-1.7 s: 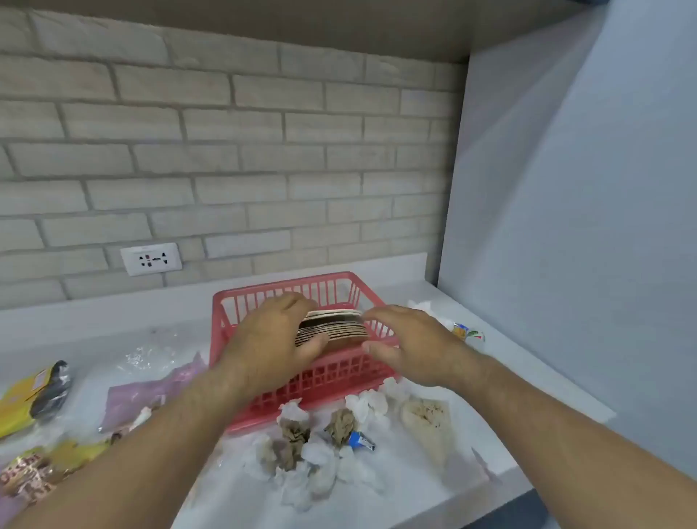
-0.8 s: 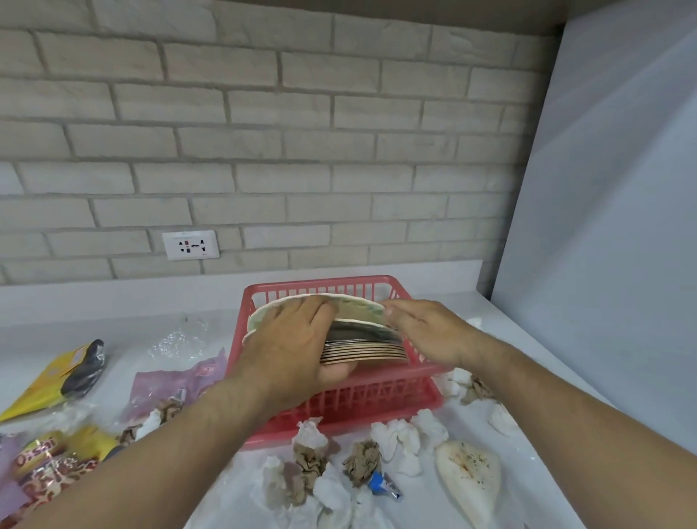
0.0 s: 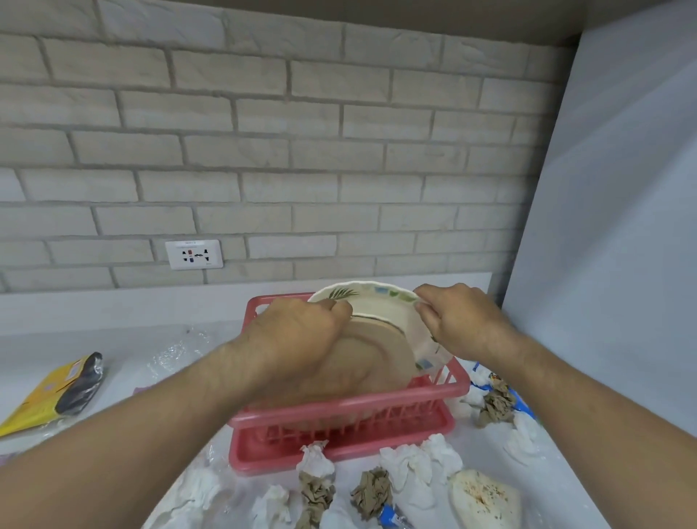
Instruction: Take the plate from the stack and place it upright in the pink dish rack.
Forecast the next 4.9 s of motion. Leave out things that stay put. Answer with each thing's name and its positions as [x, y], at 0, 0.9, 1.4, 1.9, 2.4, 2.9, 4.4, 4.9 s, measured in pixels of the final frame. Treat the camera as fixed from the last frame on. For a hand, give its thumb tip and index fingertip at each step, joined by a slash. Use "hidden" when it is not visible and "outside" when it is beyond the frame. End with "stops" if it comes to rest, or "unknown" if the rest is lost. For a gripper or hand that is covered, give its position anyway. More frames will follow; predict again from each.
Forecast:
white plate with leaf-patterned rim: [381, 322] [391, 303] [387, 310] [374, 321] [384, 298] [412, 311] [400, 321] [424, 315]
white plate with leaf-patterned rim: hidden [329, 307] [321, 343] [310, 349] [324, 347] [325, 346] [325, 339] [320, 331]
stack of tan plates: [343, 365] [299, 326] [289, 349] [281, 359] [283, 359] [288, 359] [284, 359] [282, 356]
left hand: [322, 327]/[333, 316] [295, 261]/[316, 271] [292, 293]/[317, 304] [318, 292]/[310, 306] [321, 300]/[316, 315] [321, 298]/[314, 314] [317, 293]/[311, 264] [302, 286]/[311, 259]
right hand: [420, 299]/[429, 312] [438, 280]/[444, 284] [426, 292]/[426, 289] [406, 308]/[408, 304] [418, 281]/[413, 269] [443, 298]/[436, 285] [366, 293]/[369, 271] [316, 347]/[317, 292]

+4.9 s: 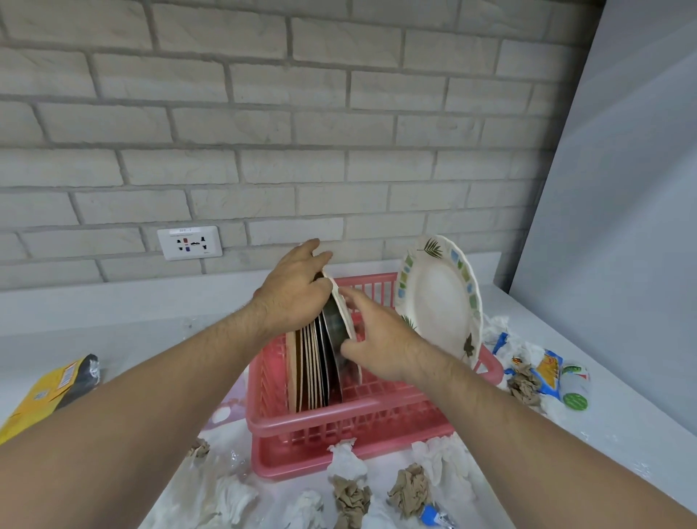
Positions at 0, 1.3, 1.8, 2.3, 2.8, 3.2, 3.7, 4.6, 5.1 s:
white plate with leaf-patterned rim: [345, 325] [414, 305] [424, 312] [428, 307] stops
shiny steel plate: hidden [341, 332] [343, 332] [343, 325] [333, 302] [336, 316] [365, 286] [401, 321] [411, 325]
left hand: [323, 276]/[329, 245] [322, 271]/[326, 250] [326, 272]/[319, 244] [324, 268]/[328, 249] [323, 265]/[338, 253] [318, 270]/[339, 256] [313, 269]/[327, 252] [319, 269]/[330, 248] [327, 265]/[323, 251]
right hand: [343, 343]/[338, 281] [439, 284]/[432, 265] [458, 293]/[444, 255] [359, 294]/[360, 291] [338, 308]/[328, 289] [352, 297]/[348, 271] [391, 265]/[388, 232] [418, 307]/[403, 262] [419, 269]/[427, 272]

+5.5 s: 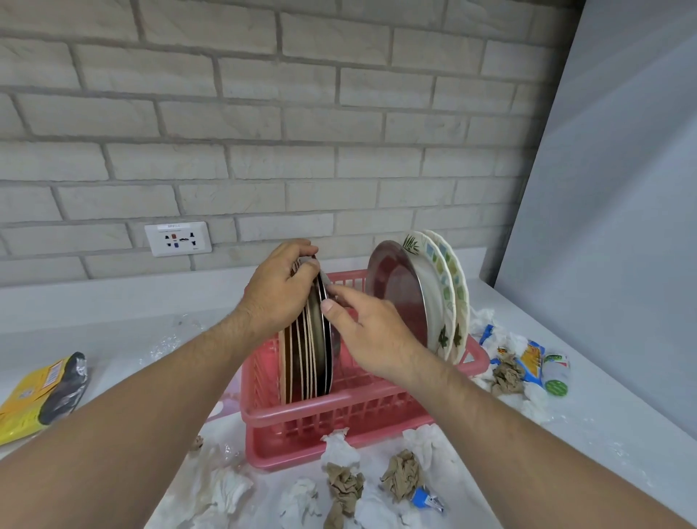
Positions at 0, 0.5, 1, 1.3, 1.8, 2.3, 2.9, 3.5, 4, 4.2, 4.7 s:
shiny steel plate: [330, 322] [322, 308] [373, 272] [383, 289] [380, 309] [380, 311] [381, 311] [389, 343] stops
shiny steel plate: hidden hidden [325, 330] [325, 327] [326, 328] [325, 328] [326, 326] [328, 326] [326, 321] [326, 317] [359, 276]
left hand: [313, 259]/[323, 247] [301, 263]/[318, 237] [306, 260]/[324, 248] [307, 261]/[322, 245] [306, 261]/[320, 246] [306, 262]/[320, 247] [306, 260]/[320, 244] [317, 256]/[311, 239] [300, 265]/[320, 248] [301, 267]/[318, 249] [308, 264]/[310, 254]
right hand: [318, 300]/[318, 284] [336, 296]/[331, 294] [415, 213]/[401, 211] [399, 247]/[390, 242] [393, 264]/[383, 254] [408, 274]/[392, 251] [409, 291]/[390, 246] [318, 281]/[318, 284] [324, 293]/[323, 279] [328, 290]/[326, 275] [374, 258]/[369, 234]

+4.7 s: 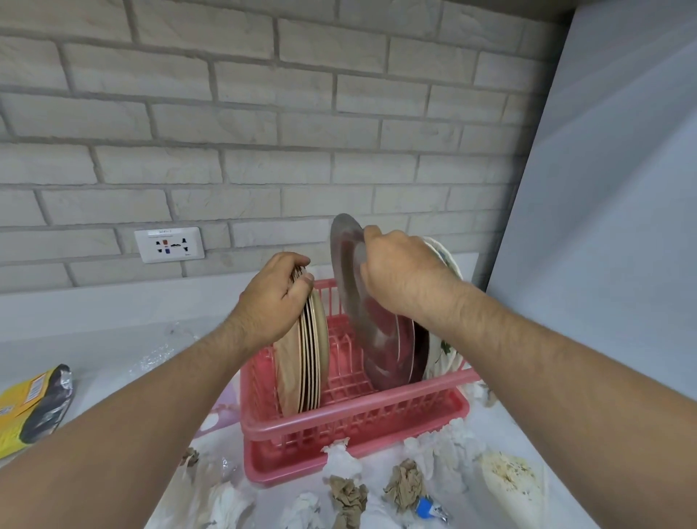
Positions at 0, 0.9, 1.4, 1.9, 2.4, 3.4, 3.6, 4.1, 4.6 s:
shiny steel plate: [360, 284] [363, 322] [372, 321] [371, 321] [388, 361] stops
tan plate: hidden hidden hidden hidden [326, 335] [350, 329] [351, 329] [361, 329] [380, 363]
right hand: [377, 266]/[371, 242] [379, 302]/[362, 254] [392, 281]/[380, 266] [367, 271]/[375, 260] [322, 297]/[326, 313] [362, 299]/[352, 277] [360, 299]/[349, 280] [367, 284]/[364, 271] [319, 306]/[327, 312]

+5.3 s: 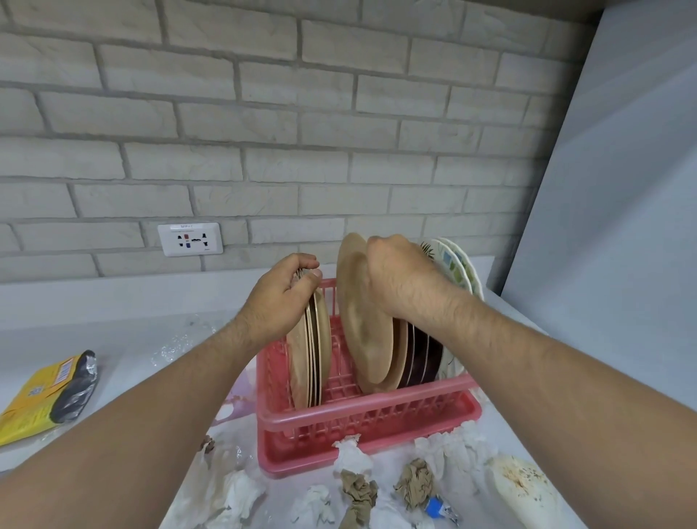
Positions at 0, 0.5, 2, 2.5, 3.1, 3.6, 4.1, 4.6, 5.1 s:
tan plate: [365, 309] [364, 329] [380, 365] stops
tan plate: hidden hidden [352, 298] [348, 331] [371, 362] stops
tan plate: hidden hidden hidden hidden [322, 341] [323, 334] [347, 312] [331, 332] [340, 331]
left hand: [315, 269]/[321, 263] [316, 268]/[323, 263] [307, 274]/[309, 260] [309, 276]/[311, 260] [312, 274]/[312, 261] [303, 276]/[324, 270] [301, 273]/[305, 260] stops
right hand: [378, 277]/[374, 258] [375, 304]/[361, 284] [363, 263]/[368, 263] [368, 319]/[358, 286] [329, 272]/[335, 283] [318, 297]/[323, 306] [365, 268]/[368, 268] [336, 293]/[336, 284] [342, 282]/[344, 276]

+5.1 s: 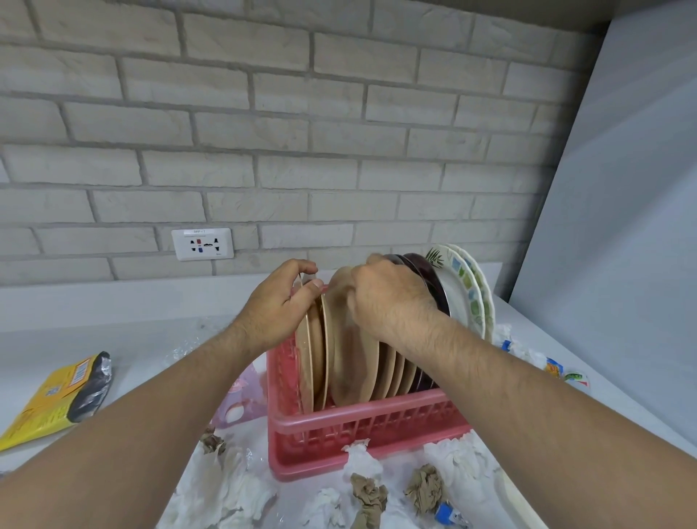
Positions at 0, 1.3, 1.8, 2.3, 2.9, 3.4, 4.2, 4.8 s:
tan plate: [352, 336] [367, 374] stops
tan plate: [320, 349] [337, 300] [326, 337] [338, 338] stops
stack of tan plates: [306, 349] [290, 335] [287, 338] [305, 345] [307, 346] [308, 352] [307, 353] [319, 352]
left hand: [317, 281]/[319, 269] [272, 254]/[265, 277] [267, 261]/[259, 288] [295, 276]/[286, 301] [301, 279]/[301, 301] [311, 282]/[307, 308] [309, 274]/[288, 278] [324, 270]/[317, 272]
right hand: [354, 287]/[355, 281] [349, 273]/[351, 277] [333, 316]/[333, 300] [340, 300]/[341, 288] [329, 299]/[339, 311] [311, 334]/[319, 341] [305, 348]/[319, 358] [371, 325]/[367, 332]

